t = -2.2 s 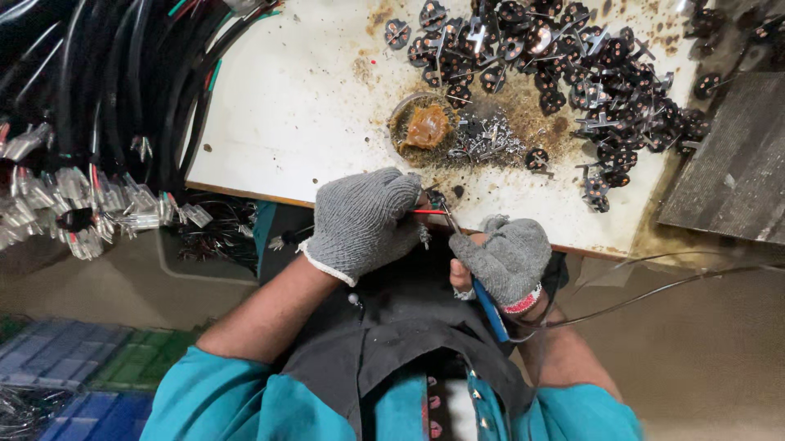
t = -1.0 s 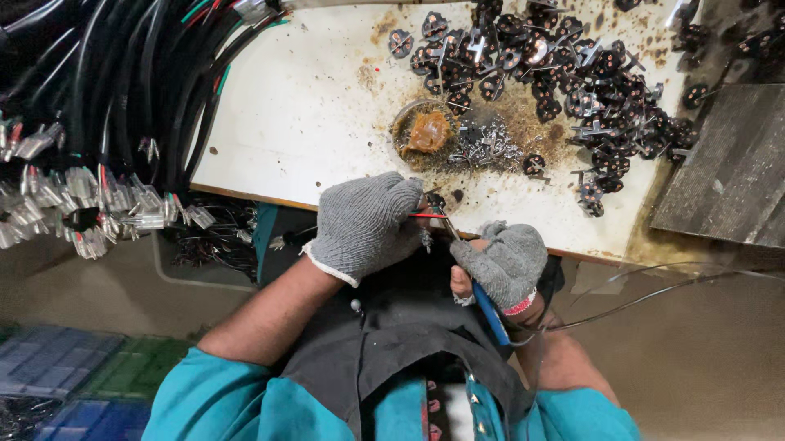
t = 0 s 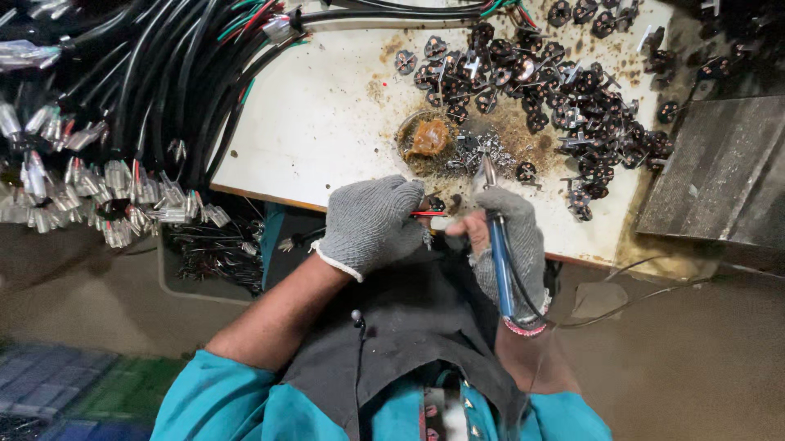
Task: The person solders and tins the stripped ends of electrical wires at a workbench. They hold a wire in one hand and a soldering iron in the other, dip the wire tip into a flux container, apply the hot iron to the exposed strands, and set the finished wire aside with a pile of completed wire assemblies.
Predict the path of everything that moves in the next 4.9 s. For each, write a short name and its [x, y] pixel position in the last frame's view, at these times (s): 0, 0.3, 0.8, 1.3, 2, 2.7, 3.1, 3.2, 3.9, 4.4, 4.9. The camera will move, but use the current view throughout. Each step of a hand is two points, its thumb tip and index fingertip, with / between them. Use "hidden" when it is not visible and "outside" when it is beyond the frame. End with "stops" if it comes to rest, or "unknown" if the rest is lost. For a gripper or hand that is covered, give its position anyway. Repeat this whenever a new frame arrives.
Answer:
blue-handled soldering iron: [495, 235] [488, 223] [491, 264] [487, 273] [496, 262] [479, 270] [481, 266] [485, 260] [495, 253] [501, 262] [494, 263]
black cable with red and green wires and round connector: [412, 214] [413, 214] [417, 223] [417, 221] [419, 221] [419, 214] [420, 213] [421, 212] [417, 223] [421, 242] [407, 253]
left hand: [423, 222]/[411, 206] [423, 223]/[415, 208] [424, 225]/[422, 214] [422, 224]/[424, 212] [423, 227]/[424, 213] [422, 221]/[427, 204] [422, 219]/[423, 203] [422, 220]/[422, 203] [419, 226]/[418, 211] [426, 253]/[433, 234] [422, 267]/[419, 257]
right hand: [468, 216]/[490, 195] [452, 212]/[486, 191] [466, 242]/[472, 221] [457, 252]/[460, 240] [472, 244]/[477, 234] [457, 251]/[452, 243] [457, 246]/[462, 238] [457, 242]/[470, 228] [452, 242]/[468, 235] [451, 241]/[467, 246] [440, 251]/[445, 254]

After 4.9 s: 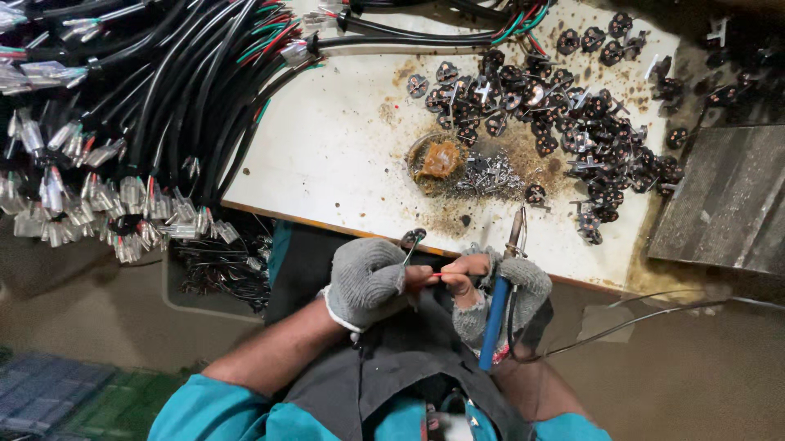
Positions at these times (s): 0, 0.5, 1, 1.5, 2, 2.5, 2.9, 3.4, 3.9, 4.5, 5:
blue-handled soldering iron: [503, 284] [555, 257] [551, 258] [546, 256] [549, 257] [545, 260] [519, 282] [481, 257] [477, 257] [484, 266] [486, 309]
black cable with red and green wires and round connector: [415, 272] [377, 166] [377, 162] [374, 156] [377, 154] [379, 211] [419, 267] [424, 237] [425, 235] [426, 230] [425, 229]
left hand: [430, 286]/[427, 276] [405, 178]/[390, 172] [406, 178]/[390, 171] [409, 168]/[396, 166] [412, 169]/[392, 165] [406, 225]/[390, 219] [439, 295]/[427, 287] [423, 254]/[417, 244] [420, 254]/[418, 233] [419, 242]/[420, 230] [420, 249]/[421, 229]
right hand: [447, 270]/[453, 274] [500, 233]/[556, 235] [495, 235]/[538, 235] [494, 227]/[511, 231] [499, 231]/[538, 233] [494, 239]/[526, 232] [450, 257]/[468, 239] [445, 244]/[454, 238] [443, 249]/[453, 241] [445, 267]/[460, 238] [461, 296]/[463, 276]

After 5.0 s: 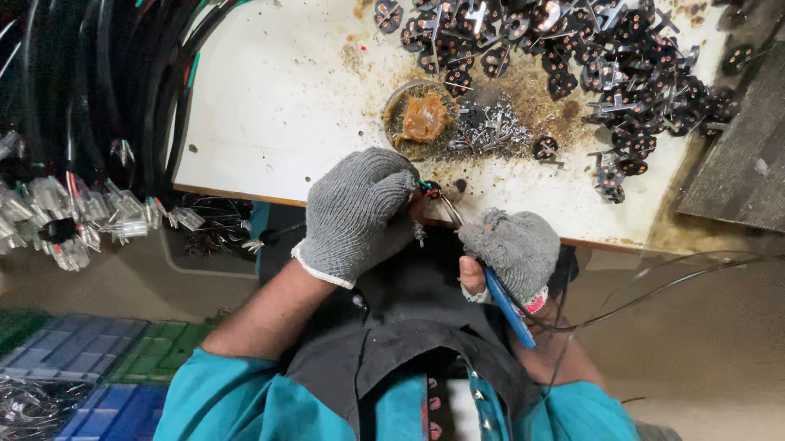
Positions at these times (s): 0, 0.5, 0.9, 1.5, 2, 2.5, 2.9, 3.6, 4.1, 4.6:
blue-handled soldering iron: [488, 272] [470, 275] [467, 269] [468, 269] [464, 268] [497, 239] [495, 217] [501, 230] [506, 189] [486, 203]
round black connector disc: [545, 147] [545, 147] [545, 147] [545, 147] [545, 147] [545, 147] [545, 147] [459, 203] [467, 160] [459, 171]
left hand: [411, 213]/[409, 191] [415, 212]/[414, 190] [415, 214]/[413, 190] [417, 212]/[412, 189] [414, 213]/[413, 192] [419, 198]/[411, 191] stops
right hand: [460, 258]/[463, 237] [453, 274]/[456, 250] [450, 262]/[452, 243] [451, 258]/[451, 246] [449, 263]/[448, 248] [469, 238]/[480, 223] [473, 202]/[480, 189] [468, 204]/[482, 190] [470, 166]/[491, 154] [460, 185]/[466, 171]

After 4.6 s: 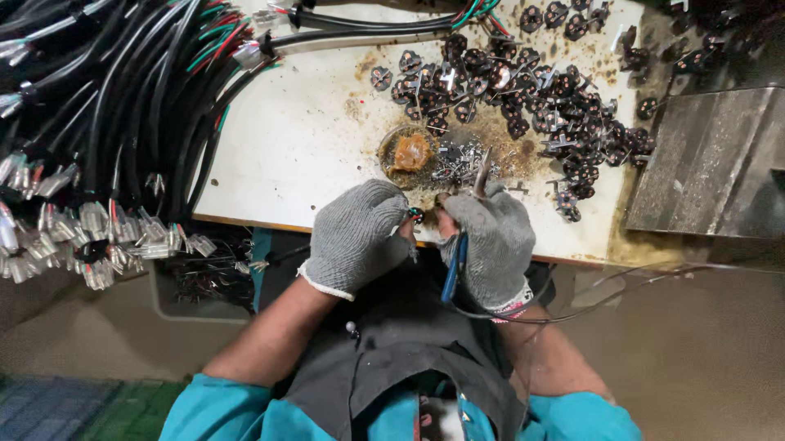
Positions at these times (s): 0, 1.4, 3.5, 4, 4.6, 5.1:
blue-handled soldering iron: [465, 229] [458, 250] [473, 215] [469, 221] [468, 229] [466, 232]
left hand: [406, 225]/[401, 213] [393, 250]/[398, 224] unknown
right hand: [442, 215]/[446, 202] [423, 243]/[438, 236] [454, 195]/[465, 183] [446, 204]/[451, 191] [445, 209]/[449, 194] [446, 209]/[453, 198]

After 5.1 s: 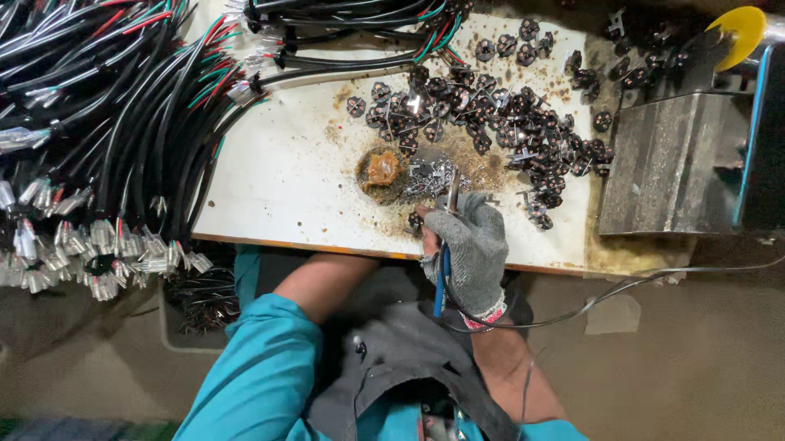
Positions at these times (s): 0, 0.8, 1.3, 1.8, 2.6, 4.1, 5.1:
left hand: [438, 183]/[434, 169] [436, 188]/[436, 166] [389, 207]/[391, 184] [407, 260]/[417, 238] [391, 246]/[398, 224] [391, 255]/[392, 225] [391, 252]/[390, 222]
right hand: [427, 224]/[429, 212] [429, 230]/[431, 216] [428, 226]/[431, 215] [428, 228]/[431, 217] [430, 231]/[423, 212] [429, 234]/[428, 224] [429, 240]/[427, 229]

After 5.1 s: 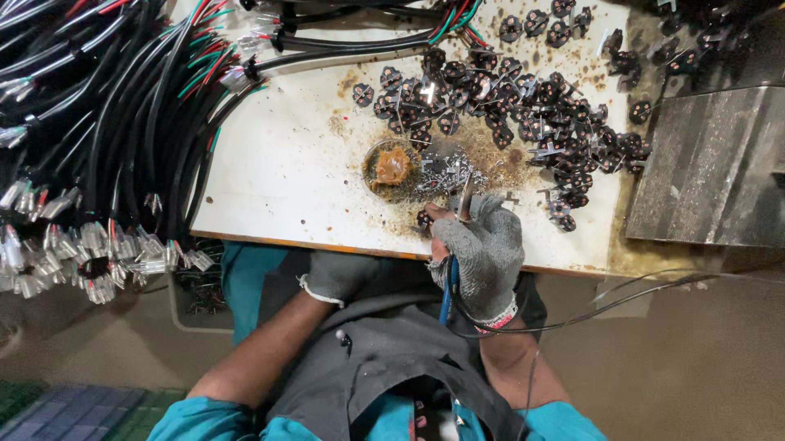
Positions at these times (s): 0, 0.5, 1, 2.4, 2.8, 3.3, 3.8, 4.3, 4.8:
left hand: [399, 243]/[399, 211] [414, 258]/[417, 229] [403, 246]/[404, 215] [402, 241]/[397, 203] [414, 247]/[414, 210] [385, 223]/[380, 184] [307, 226]/[286, 191] [285, 244]/[266, 246] [216, 201]/[180, 201]
right hand: [440, 236]/[439, 226] [439, 235]/[438, 225] [439, 237]/[439, 224] [437, 241]/[437, 227] [437, 239]/[438, 226] [435, 237]/[434, 224] [430, 234]/[438, 234] [418, 235]/[441, 220] [416, 233]/[434, 232]

